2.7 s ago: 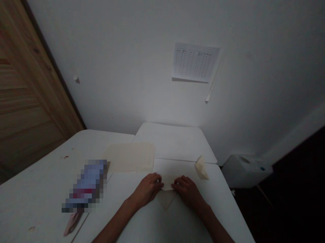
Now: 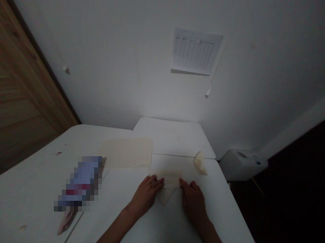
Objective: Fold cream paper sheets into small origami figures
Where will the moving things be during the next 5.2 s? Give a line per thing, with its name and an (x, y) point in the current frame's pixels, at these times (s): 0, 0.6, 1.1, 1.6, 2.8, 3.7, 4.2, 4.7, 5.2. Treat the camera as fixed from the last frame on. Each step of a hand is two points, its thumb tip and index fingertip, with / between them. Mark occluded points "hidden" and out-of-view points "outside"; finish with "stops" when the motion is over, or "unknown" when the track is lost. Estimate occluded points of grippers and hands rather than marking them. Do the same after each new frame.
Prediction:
partly folded cream paper sheet: (167, 186) (166, 186) (164, 186) (162, 185) (165, 185) (164, 184) (164, 185) (165, 187) (167, 170)
left hand: (152, 191)/(165, 185) (154, 190)/(166, 185) (152, 191)/(162, 185) (140, 190)/(149, 183) (154, 200)/(158, 183) (156, 179)/(159, 170) (155, 181)/(157, 173) (154, 181)/(156, 178) (153, 174)/(159, 171)
right hand: (186, 191)/(180, 180) (170, 185)/(167, 185) (170, 186)/(166, 181) (171, 186)/(166, 181) (184, 192)/(177, 179) (174, 179)/(172, 169) (173, 186)/(171, 170) (174, 183)/(174, 179) (183, 174)/(177, 172)

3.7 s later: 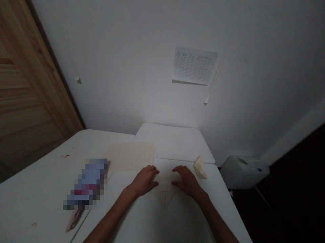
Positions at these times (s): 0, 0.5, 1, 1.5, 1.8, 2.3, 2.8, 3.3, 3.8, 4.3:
partly folded cream paper sheet: (166, 188) (165, 189) (166, 191) (169, 174) (167, 187) (167, 187) (170, 184) (170, 185) (167, 184) (167, 185)
left hand: (157, 183)/(160, 174) (157, 185)/(158, 177) (156, 185)/(157, 182) (156, 177)/(161, 174) (151, 194)/(159, 192) (154, 196)/(157, 195) (159, 184)/(158, 183) (159, 183)/(158, 185) stops
right hand: (175, 182)/(173, 172) (174, 190)/(172, 174) (175, 187)/(175, 183) (184, 178)/(178, 176) (183, 193)/(177, 192) (183, 197)/(179, 196) (184, 189)/(183, 181) (185, 188)/(184, 179) (170, 200)/(165, 192) (172, 201)/(166, 192)

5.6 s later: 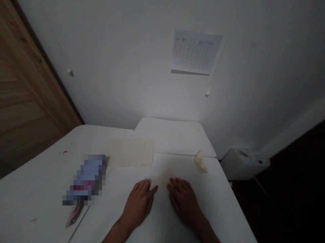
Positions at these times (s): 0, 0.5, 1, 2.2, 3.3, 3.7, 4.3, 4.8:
partly folded cream paper sheet: (165, 180) (164, 180) (167, 179) (167, 179) (168, 179) (167, 178) (168, 178) (168, 185)
left hand: (149, 196)/(159, 187) (142, 194)/(148, 186) (155, 199)/(166, 186) (157, 196)/(166, 187) (153, 191)/(154, 181) (158, 184)/(161, 174) (156, 182)/(160, 176) (155, 187)/(160, 188)
right hand: (172, 195)/(167, 187) (172, 195)/(167, 186) (173, 194)/(169, 186) (172, 195)/(168, 184) (186, 192)/(184, 183) (176, 183)/(175, 172) (179, 179)/(176, 176) (181, 184)/(177, 185)

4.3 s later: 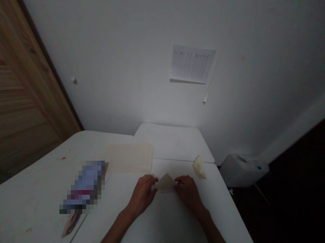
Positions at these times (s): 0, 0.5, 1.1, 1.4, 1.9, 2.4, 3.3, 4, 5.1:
partly folded cream paper sheet: (167, 184) (167, 192) (165, 191) (164, 190) stops
left hand: (155, 189)/(159, 183) (154, 193)/(159, 194) (151, 201)/(161, 197) (149, 203)/(164, 198) (153, 203)/(160, 199) (158, 203)/(161, 206) (157, 198)/(157, 198) (151, 196)/(154, 197) (145, 210)/(152, 200)
right hand: (178, 186)/(175, 182) (180, 191)/(176, 192) (172, 198)/(166, 192) (171, 200)/(164, 193) (173, 196)/(167, 190) (167, 196)/(164, 198) (164, 206)/(161, 206) (164, 208)/(157, 202) (164, 208)/(154, 200)

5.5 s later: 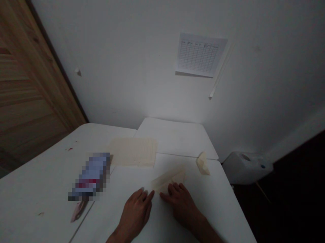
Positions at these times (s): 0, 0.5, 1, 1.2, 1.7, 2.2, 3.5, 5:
left hand: (148, 202)/(155, 192) (148, 202)/(156, 193) (148, 202)/(155, 193) (148, 201)/(155, 192) (148, 201)/(155, 192) (147, 193)/(153, 186) (174, 196)/(176, 190) (176, 187)/(176, 187)
right hand: (170, 202)/(160, 195) (165, 201)/(158, 195) (165, 201)/(156, 193) (170, 204)/(162, 196) (177, 203)/(169, 199) (181, 196)/(173, 190) (182, 180)/(180, 169) (187, 196)/(180, 188)

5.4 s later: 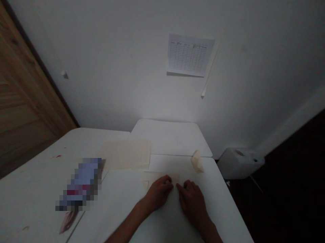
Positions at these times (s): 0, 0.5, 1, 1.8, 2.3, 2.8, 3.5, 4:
partly folded cream paper sheet: (162, 180) (161, 179) (161, 179) (161, 180) (162, 179) (162, 180) (165, 186) (161, 189)
left hand: (170, 188)/(173, 192) (165, 195)/(174, 191) (165, 194)/(173, 193) (166, 195)/(172, 195) (166, 193)/(173, 194) (165, 195)/(173, 196) (154, 186)/(163, 178) (147, 184)/(151, 179)
right hand: (183, 193)/(177, 185) (183, 194)/(176, 186) (183, 197)/(172, 189) (183, 193)/(177, 184) (182, 196)/(172, 190) (181, 196)/(172, 190) (180, 183)/(181, 170) (177, 184)/(173, 176)

